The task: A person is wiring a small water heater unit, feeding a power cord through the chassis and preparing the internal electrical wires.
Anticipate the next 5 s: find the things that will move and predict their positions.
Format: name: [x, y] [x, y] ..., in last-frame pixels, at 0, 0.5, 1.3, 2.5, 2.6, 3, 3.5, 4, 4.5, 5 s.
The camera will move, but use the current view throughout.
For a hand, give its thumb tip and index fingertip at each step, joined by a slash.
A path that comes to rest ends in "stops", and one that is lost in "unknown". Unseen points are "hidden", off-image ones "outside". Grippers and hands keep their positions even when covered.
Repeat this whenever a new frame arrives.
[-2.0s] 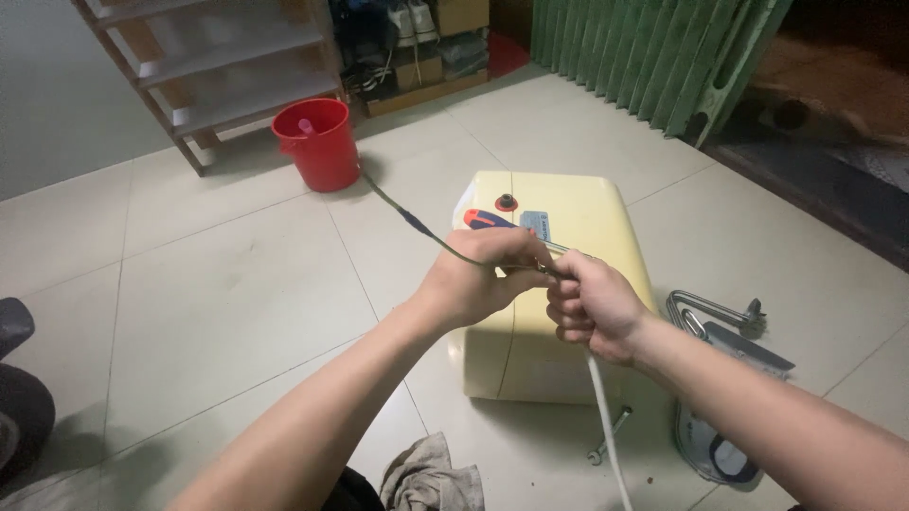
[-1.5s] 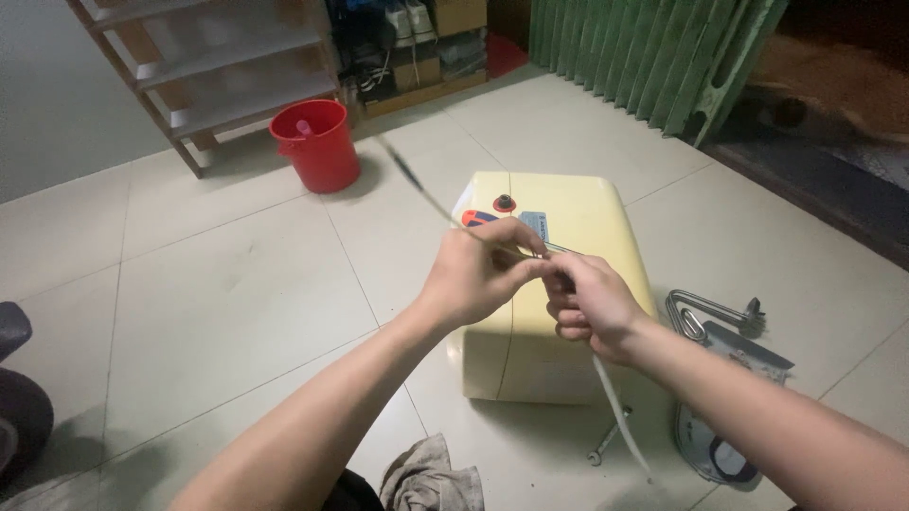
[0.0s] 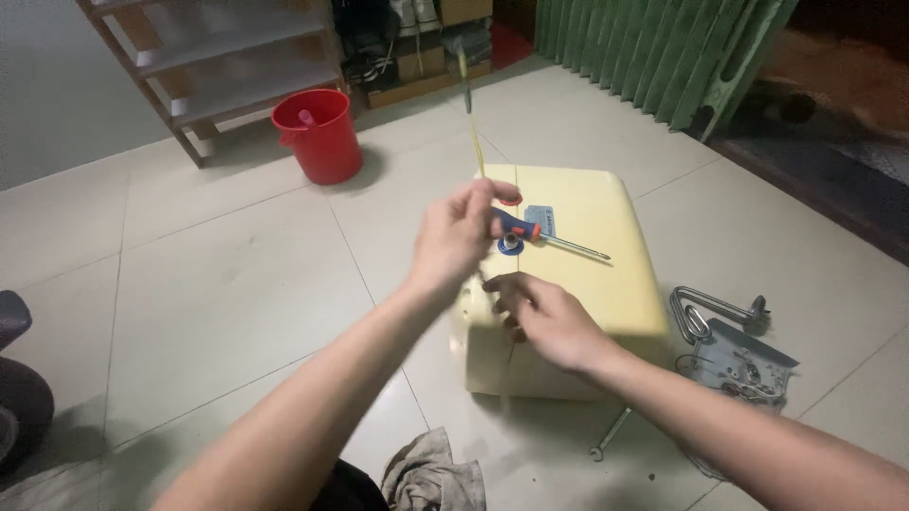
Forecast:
white power cord: [466, 263] [350, 289] [326, 309] [325, 307] [326, 307] [329, 306] [357, 354] [361, 361] [377, 383] [377, 388]
left hand: [486, 182]/[515, 194] [409, 270]/[428, 268] [369, 303]/[386, 303] [378, 304]/[394, 305] [379, 306]/[394, 309] [390, 301]/[404, 301] [432, 291]/[444, 288] [442, 285]/[445, 287] [438, 300]/[442, 297] [441, 300]/[444, 306]
right hand: [509, 294]/[492, 287] [529, 340]/[514, 300] [519, 336]/[498, 288] stops

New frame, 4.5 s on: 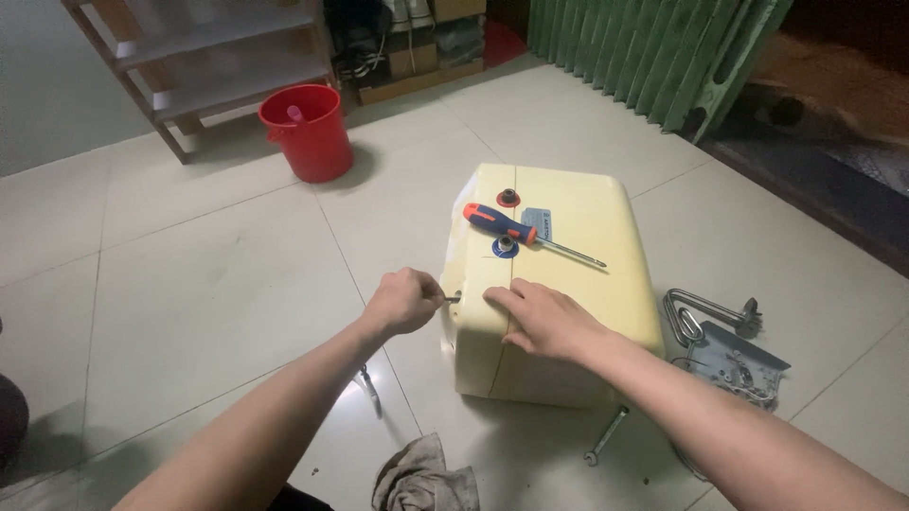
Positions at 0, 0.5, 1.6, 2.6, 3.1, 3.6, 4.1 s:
white power cord: [369, 386] [369, 392] [394, 403] [391, 406] [393, 407] [398, 404] [410, 402]
left hand: [432, 302]/[436, 298] [435, 301]/[438, 307] [437, 304]/[443, 302] [443, 305]/[445, 310] [443, 302]/[445, 305] [452, 300]/[454, 299] [453, 305]/[456, 294]

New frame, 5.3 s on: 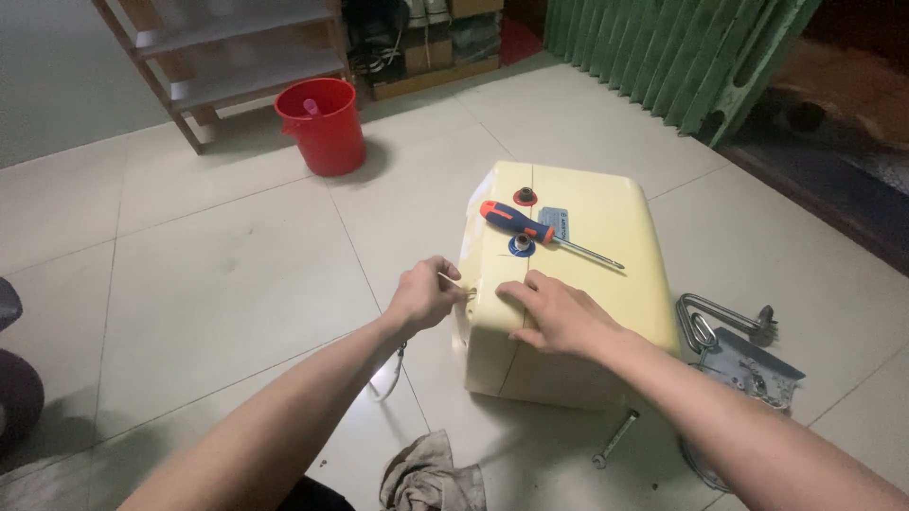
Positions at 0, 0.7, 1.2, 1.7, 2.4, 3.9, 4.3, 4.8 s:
white power cord: [386, 393] [406, 395] [387, 396] [374, 395] [429, 382] [369, 381] [380, 378] [402, 363]
left hand: [457, 298]/[458, 280] [470, 303]/[454, 287] [432, 330]/[435, 348] [456, 302]/[461, 302] [450, 334]/[458, 313] [457, 309]/[463, 301] [470, 302]/[462, 298] [462, 307]/[461, 302]
right hand: [517, 332]/[504, 288] [478, 311]/[479, 306] [473, 299]/[477, 300] [476, 298]/[477, 294] [475, 304]/[478, 302] [477, 320]/[476, 300] [481, 330]/[478, 291] [482, 327]/[476, 293]

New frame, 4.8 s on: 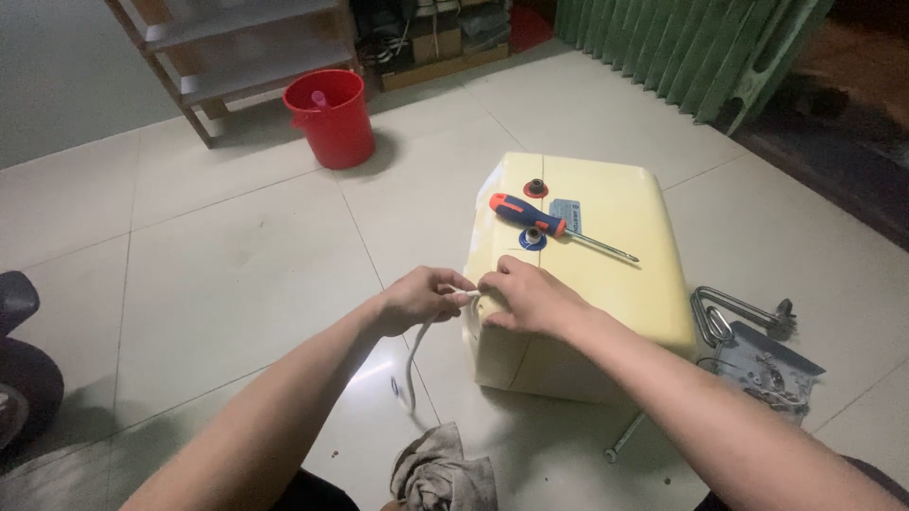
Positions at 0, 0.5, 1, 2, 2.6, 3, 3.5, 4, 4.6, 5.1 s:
white power cord: [412, 355] [417, 294] [411, 292] [387, 322] [412, 276] [326, 284] [409, 279] stops
left hand: [472, 300]/[472, 294] [463, 287]/[458, 295] [467, 301]/[462, 295] [466, 298]/[459, 291] [452, 286]/[453, 279] [451, 290]/[451, 291] [457, 279]/[461, 272] [451, 282]/[454, 282] [451, 277]/[456, 295] [460, 283]/[462, 282]

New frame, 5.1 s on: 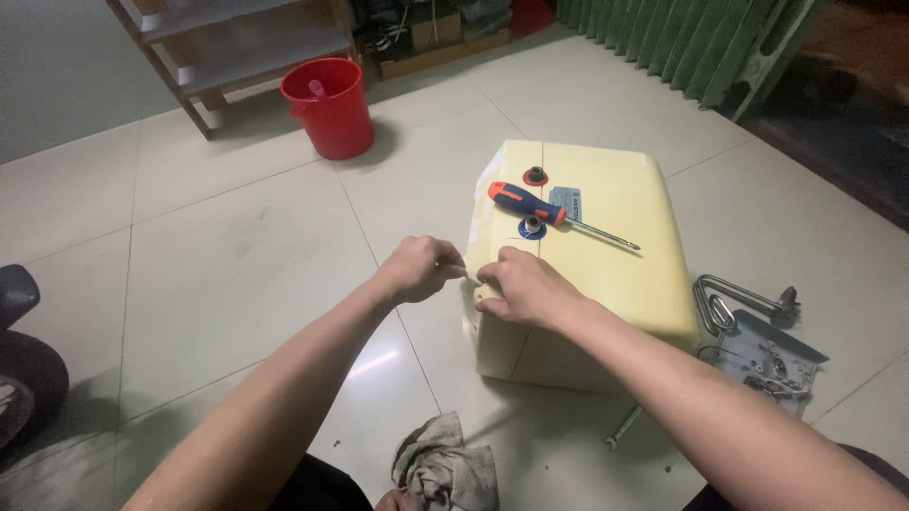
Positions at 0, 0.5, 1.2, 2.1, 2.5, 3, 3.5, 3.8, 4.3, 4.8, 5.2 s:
white power cord: [405, 273] [365, 347] [381, 352] [367, 363] [379, 355] [354, 380] [261, 346] [295, 315] [417, 278] [376, 335] [389, 321]
left hand: [459, 271]/[461, 271] [454, 281]/[453, 290] [456, 279]/[466, 289] [464, 274]/[466, 281] [463, 279]/[472, 276] [472, 274]/[473, 275] [470, 267]/[458, 299] [467, 270]/[459, 303] [466, 291]/[465, 281] [468, 273]/[465, 276] [466, 285]/[470, 275]
right hand: [486, 305]/[483, 276] [486, 305]/[482, 277] [486, 305]/[484, 274] [487, 302]/[485, 272] [497, 316]/[486, 275] [544, 319]/[533, 274] [598, 323]/[590, 277] [597, 325]/[589, 280] [594, 321]/[589, 279] stops

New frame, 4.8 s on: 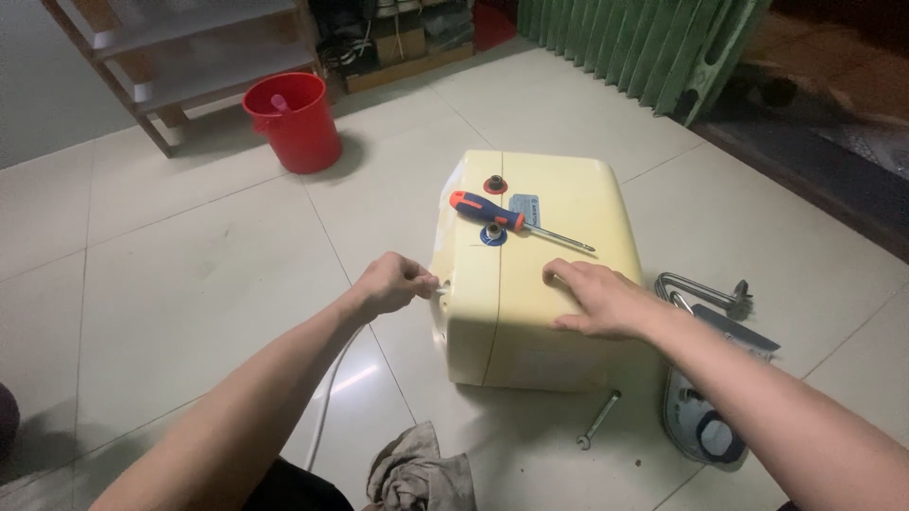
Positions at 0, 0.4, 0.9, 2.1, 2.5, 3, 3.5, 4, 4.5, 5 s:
white power cord: [345, 349] [358, 335] [388, 280] [366, 347] [369, 343] [363, 338] [365, 281] [303, 258] [368, 284] [379, 291]
left hand: [435, 282]/[432, 286] [433, 295]/[437, 285] [429, 286]/[433, 277] [446, 299]/[432, 275] [443, 297]/[431, 265] [405, 309]/[413, 290] [404, 273]/[404, 272] [396, 290]/[396, 298] [417, 281]/[424, 273] [421, 286]/[415, 296]
right hand: [557, 322]/[551, 282] [557, 319]/[549, 280] [556, 321]/[549, 281] [477, 313]/[472, 287] [447, 302]/[452, 300] [449, 287]/[452, 290] [451, 284]/[455, 287] [449, 294]/[455, 294] [477, 326]/[467, 265] [486, 333]/[473, 268]

